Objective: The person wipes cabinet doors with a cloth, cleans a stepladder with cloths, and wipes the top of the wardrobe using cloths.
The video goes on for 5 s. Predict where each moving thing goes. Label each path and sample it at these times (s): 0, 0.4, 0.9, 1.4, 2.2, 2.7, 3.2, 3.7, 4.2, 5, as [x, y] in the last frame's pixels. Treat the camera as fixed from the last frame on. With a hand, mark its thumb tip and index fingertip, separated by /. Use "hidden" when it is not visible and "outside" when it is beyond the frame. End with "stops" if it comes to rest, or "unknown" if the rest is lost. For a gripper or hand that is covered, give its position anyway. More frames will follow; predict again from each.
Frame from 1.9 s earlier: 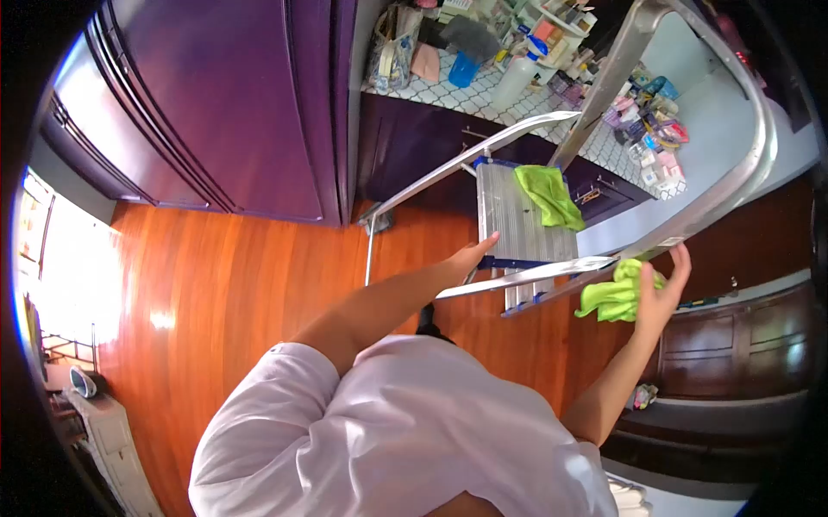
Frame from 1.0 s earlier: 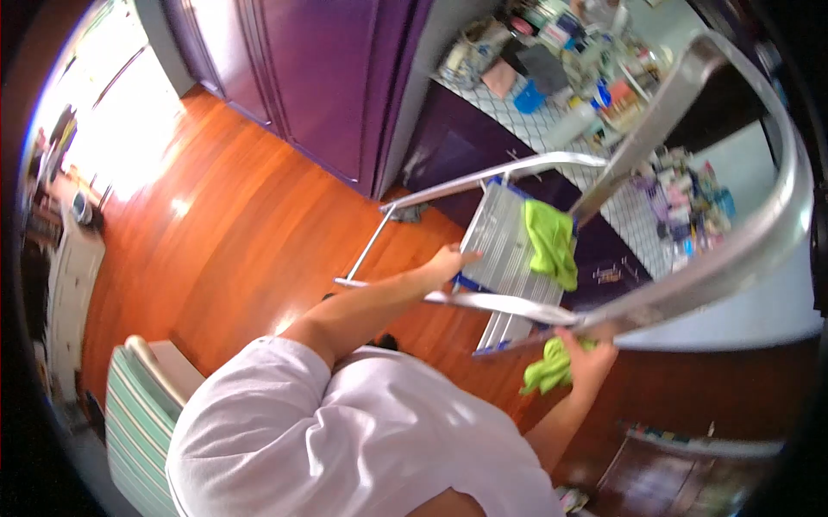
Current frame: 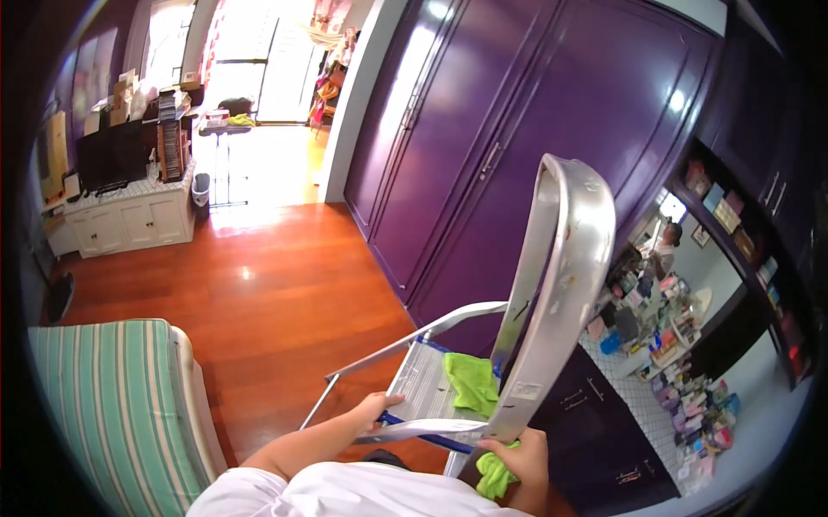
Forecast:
aluminium stepladder: [442, 392] [437, 401] [412, 414] [375, 410] [404, 381] [415, 388] [415, 388] [415, 388] [412, 364] [419, 364]
green microfiber cloth: [495, 470] [487, 476] [435, 507] [363, 507] [366, 506] outside outside outside [409, 475] [256, 401]
left hand: [403, 396]/[407, 402] [404, 393]/[406, 399] [389, 392]/[387, 399] [370, 384]/[369, 390] [371, 357]/[371, 365] [365, 288]/[365, 277] outside [355, 508]/[367, 468] [392, 438]/[409, 381] [261, 383]/[281, 373]
right hand: [481, 443]/[494, 434] [477, 447]/[487, 438] [434, 474]/[451, 467] [373, 473]/[391, 471] [417, 503]/[415, 491] outside outside outside outside outside

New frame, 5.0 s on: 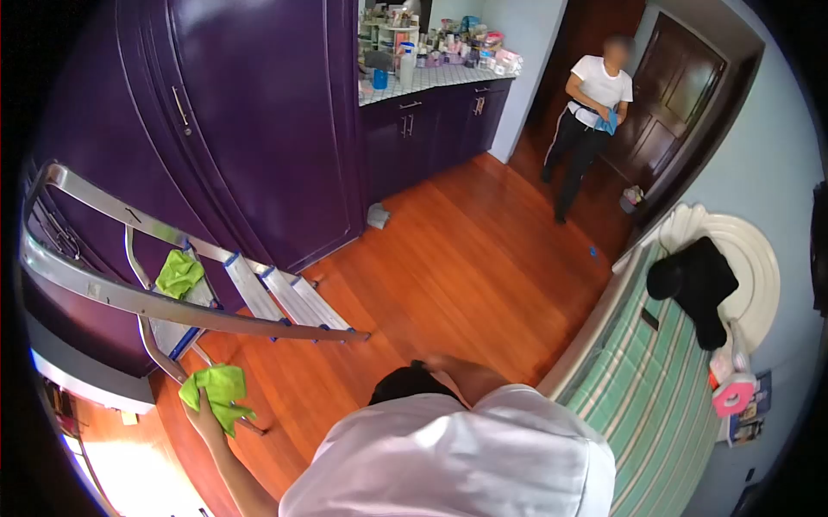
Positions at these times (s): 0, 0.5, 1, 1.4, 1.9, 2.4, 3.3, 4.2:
aluminium stepladder: [181, 308] [181, 308] [181, 308] [181, 308] [171, 313] [172, 302] [168, 313] [160, 320]
green microfiber cloth: [217, 393] [256, 469] [263, 484] [237, 461] [202, 422] [198, 388] [177, 424] [163, 394]
left hand: [200, 386]/[192, 378] [225, 467]/[230, 462] [229, 459]/[227, 452] [210, 439]/[201, 431] [176, 395]/[161, 397] [180, 373]/[159, 373] [161, 398]/[145, 391] [142, 364]/[136, 353]
right hand: [421, 367]/[425, 366] [418, 375]/[421, 371] [391, 357]/[393, 359] [312, 352]/[308, 344] [243, 343]/[233, 316] [237, 339]/[238, 333] [254, 348]/[253, 342] [258, 346]/[257, 342]

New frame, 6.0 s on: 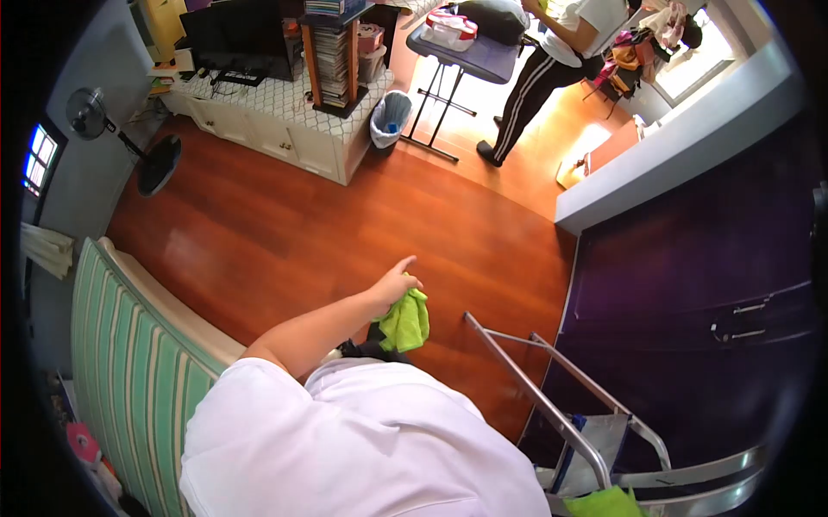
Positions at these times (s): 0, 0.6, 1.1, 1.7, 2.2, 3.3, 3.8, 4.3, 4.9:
green microfiber cloth: [405, 321] [301, 275] [317, 227] [314, 193] [316, 238] [188, 199] [140, 211] [131, 184] [125, 132]
green microfiber cloth: [604, 504] [607, 279] [440, 152] [388, 169] [381, 232] [184, 175] hidden hidden [122, 128]
left hand: [417, 270]/[413, 243] [317, 246]/[326, 231] [330, 207]/[329, 205] [339, 169]/[336, 159] [346, 219]/[350, 214] [178, 181]/[186, 182] [129, 205]/[136, 200] [121, 182]/[126, 178] [118, 130]/[122, 128]
right hand: [671, 493]/[668, 504] [606, 189]/[611, 174] [419, 108]/[421, 104] [390, 128]/[396, 137] [386, 205]/[384, 208] [235, 138]/[250, 116] [248, 20]/[274, 2] [245, 14]/outside [194, 20]/[209, 4]

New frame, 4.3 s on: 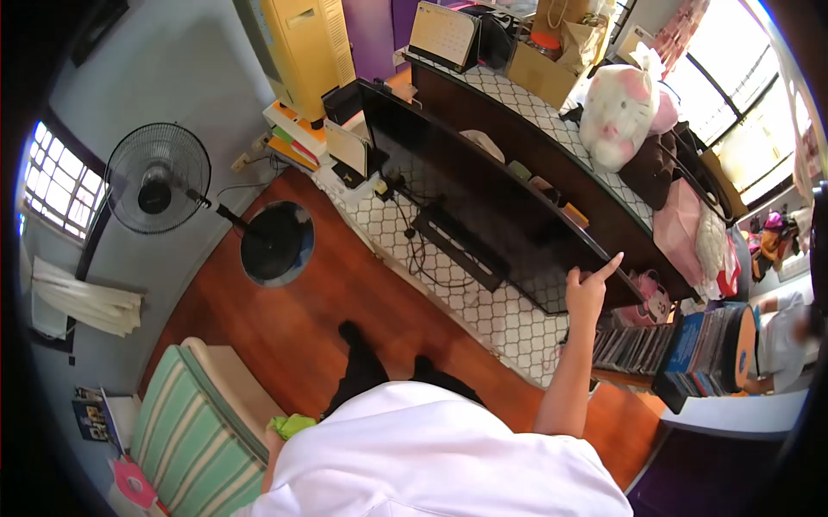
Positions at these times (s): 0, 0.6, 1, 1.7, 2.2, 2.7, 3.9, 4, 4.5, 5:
green microfiber cloth: [294, 427] [240, 287] [232, 265] [248, 165] [321, 62] [379, 90] [657, 313] [664, 313] [628, 311] [572, 316]
green microfiber cloth: hidden [230, 270] [231, 227] [247, 126] [240, 123] [260, 125] [306, 109] [307, 108] [283, 109] [290, 105]
left hand: [268, 414]/[278, 410] [223, 273]/[233, 273] [225, 255]/[234, 255] [232, 147]/[245, 139] [226, 131]/[239, 126] [245, 128]/[258, 128] [304, 108]/[308, 112] [306, 107]/[310, 112] [284, 107]/[290, 110] [291, 105]/[293, 108]
right hand: [578, 271]/[624, 256] [412, 141]/[460, 122] [359, 114]/[398, 88] [274, 81]/[271, 73] [331, 75]/[314, 58] [389, 108]/[375, 86] [660, 326]/[682, 313] [665, 328]/[688, 317] [634, 321]/[659, 312] [590, 315]/[598, 311]

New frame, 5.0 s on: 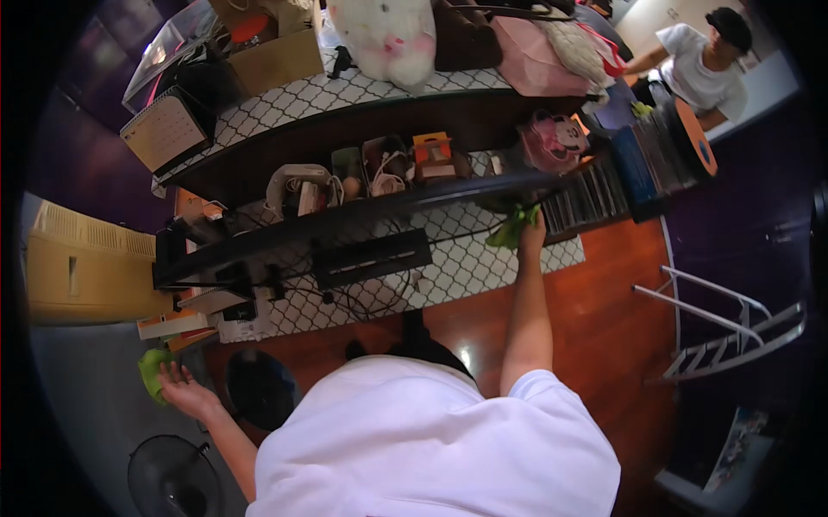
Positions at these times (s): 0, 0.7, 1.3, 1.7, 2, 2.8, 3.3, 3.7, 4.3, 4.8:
green microfiber cloth: [514, 226] [487, 267] [499, 291] [495, 377] [519, 410] [559, 466] [597, 451] [640, 463] [692, 428] [700, 420]
green microfiber cloth: [155, 374] [189, 379] [197, 400] [235, 440] [275, 405] [610, 378] [705, 352] [739, 373] [753, 370] [752, 361]
left hand: [156, 376]/[159, 367] [192, 379]/[193, 382] [202, 400]/[199, 396] [245, 436]/[237, 434] [292, 413]/[280, 403] [609, 379]/[605, 367] [705, 355]/[707, 349] [742, 367]/[738, 368] [751, 372]/[754, 367] [749, 364]/[750, 358]
right hand: [528, 212]/[530, 199] [485, 240]/[485, 235] [498, 284]/[478, 236] [490, 377]/[500, 341] [511, 451]/[518, 441] [564, 461]/[559, 462] [598, 450]/[593, 452] [647, 469]/[643, 463] [694, 426]/[693, 424] [709, 404]/[708, 402]

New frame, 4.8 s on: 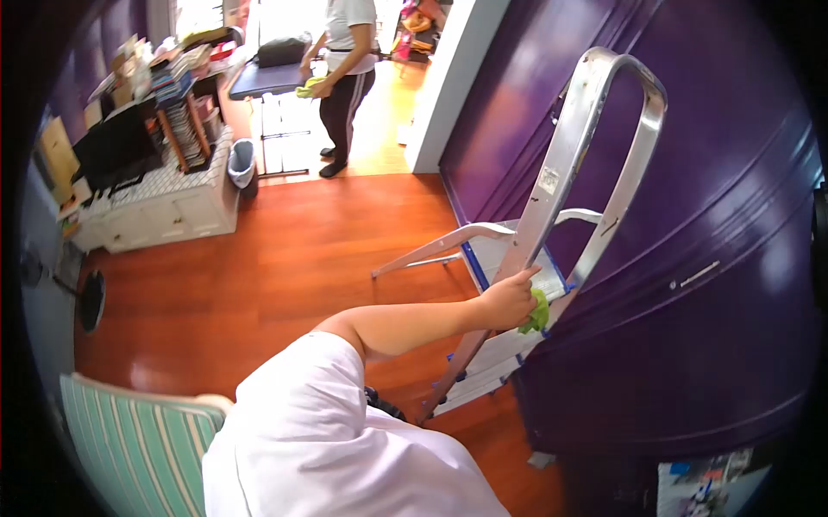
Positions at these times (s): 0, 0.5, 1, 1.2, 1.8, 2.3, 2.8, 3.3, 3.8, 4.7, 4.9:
green microfiber cloth: [459, 480] [523, 476] [522, 435] [525, 450] [576, 402] [554, 397] [650, 105] [629, 89] [622, 87] [633, 82] [632, 80]
green microfiber cloth: [536, 311] [533, 319] [524, 308] [526, 309] [562, 326] [584, 349] [634, 297] [664, 194] [634, 188] [625, 186] [626, 185]
left hand: [525, 319]/[519, 303] [519, 318]/[512, 305] [516, 300]/[513, 285] [516, 302]/[511, 288] [569, 316]/[577, 288] [589, 374]/[591, 360] [661, 68]/[632, 46] [638, 61]/[616, 51] [627, 57]/[607, 46] [636, 64]/[622, 51] [630, 68]/[622, 53]
right hand: [485, 447]/[487, 445] [526, 465]/[522, 464] [524, 416]/[524, 411] [536, 430]/[539, 426] [604, 393]/[604, 384] [604, 353]/[600, 333] [653, 299]/[648, 292] [661, 195]/[668, 181] [624, 187]/[629, 188] [618, 189]/[620, 185] [619, 188]/[622, 183]

